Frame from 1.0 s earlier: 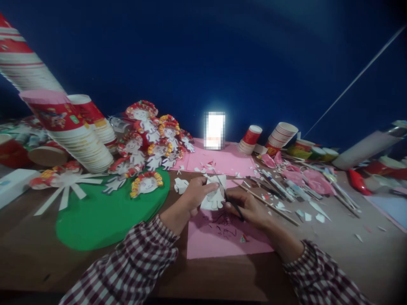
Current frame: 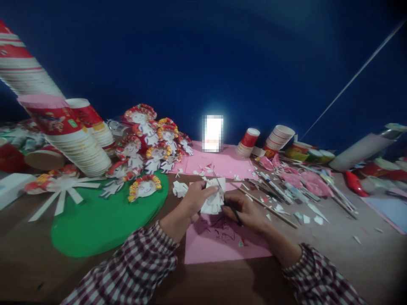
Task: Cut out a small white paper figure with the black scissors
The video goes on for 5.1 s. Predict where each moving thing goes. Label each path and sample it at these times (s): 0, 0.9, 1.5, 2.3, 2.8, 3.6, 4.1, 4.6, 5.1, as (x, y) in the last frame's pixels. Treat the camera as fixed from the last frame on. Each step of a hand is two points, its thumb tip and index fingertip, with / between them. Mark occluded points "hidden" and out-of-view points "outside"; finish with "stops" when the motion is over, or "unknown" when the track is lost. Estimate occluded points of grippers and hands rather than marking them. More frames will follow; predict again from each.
black scissors: (225, 199) (225, 201) (225, 201) (226, 202) (227, 202) (243, 180) (238, 183) (248, 179) (249, 178)
small white paper figure: (213, 196) (214, 197) (215, 197) (215, 196) (216, 198) (222, 202) (222, 204) (225, 185) (226, 183)
left hand: (220, 187)/(218, 189) (221, 188)/(219, 190) (221, 189)/(219, 191) (222, 189)/(219, 191) (223, 188)/(220, 190) (229, 199)/(230, 195) (228, 202)/(226, 195) (211, 170)/(218, 178) (228, 189)/(223, 184)
right hand: (221, 212)/(220, 210) (223, 210)/(219, 209) (222, 209)/(222, 211) (221, 211)/(221, 212) (221, 208)/(218, 206) (235, 188)/(232, 182) (234, 195)/(228, 186) (240, 184)/(237, 178) (240, 183)/(240, 176)

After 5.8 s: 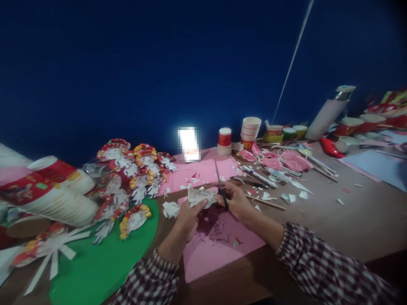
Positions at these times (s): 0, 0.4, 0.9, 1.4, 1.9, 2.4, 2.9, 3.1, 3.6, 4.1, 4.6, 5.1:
black scissors: (221, 187) (216, 192) (209, 201) stops
small white paper figure: (202, 198) (191, 193) stops
left hand: (209, 198)/(209, 195) (197, 192)/(194, 194) stops
right hand: (213, 197)/(213, 187) (210, 201)/(208, 196) (206, 210)/(204, 206) (205, 212)/(203, 208) (205, 211)/(203, 207) (206, 210)/(204, 205) (205, 212)/(204, 205) (206, 211)/(204, 206) (205, 209)/(204, 206) (206, 210)/(204, 208) (206, 209)/(209, 212) (206, 209)/(213, 215)

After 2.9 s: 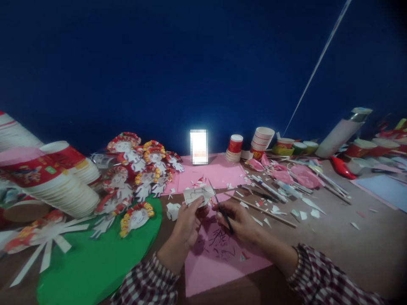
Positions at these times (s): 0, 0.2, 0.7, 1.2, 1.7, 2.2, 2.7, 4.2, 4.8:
black scissors: (219, 206) (218, 206) (219, 206) (219, 206) (219, 206) (220, 205) (228, 195) (235, 193) (230, 196)
small white paper figure: (198, 196) (198, 196) (198, 196) (198, 195) (198, 195) (197, 194) (202, 196) (216, 192) (211, 196)
left hand: (206, 196)/(202, 199) (205, 196)/(202, 199) (204, 196)/(203, 200) (205, 196)/(201, 200) (206, 197)/(201, 199) (204, 196)/(200, 199) (210, 200)/(204, 201) (207, 196)/(204, 193) (216, 204)/(213, 204)
right hand: (215, 218)/(212, 211) (215, 218)/(212, 212) (215, 215)/(212, 212) (215, 217)/(212, 214) (215, 216)/(218, 219) (216, 215)/(222, 223) (221, 204)/(219, 198) (225, 201)/(226, 192) (221, 207)/(221, 196)

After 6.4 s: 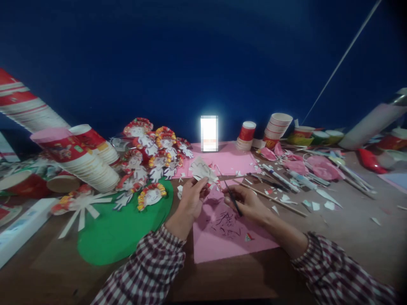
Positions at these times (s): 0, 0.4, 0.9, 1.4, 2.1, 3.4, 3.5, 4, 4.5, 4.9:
left hand: (209, 178)/(203, 180) (209, 178)/(203, 181) (215, 180)/(210, 181) stops

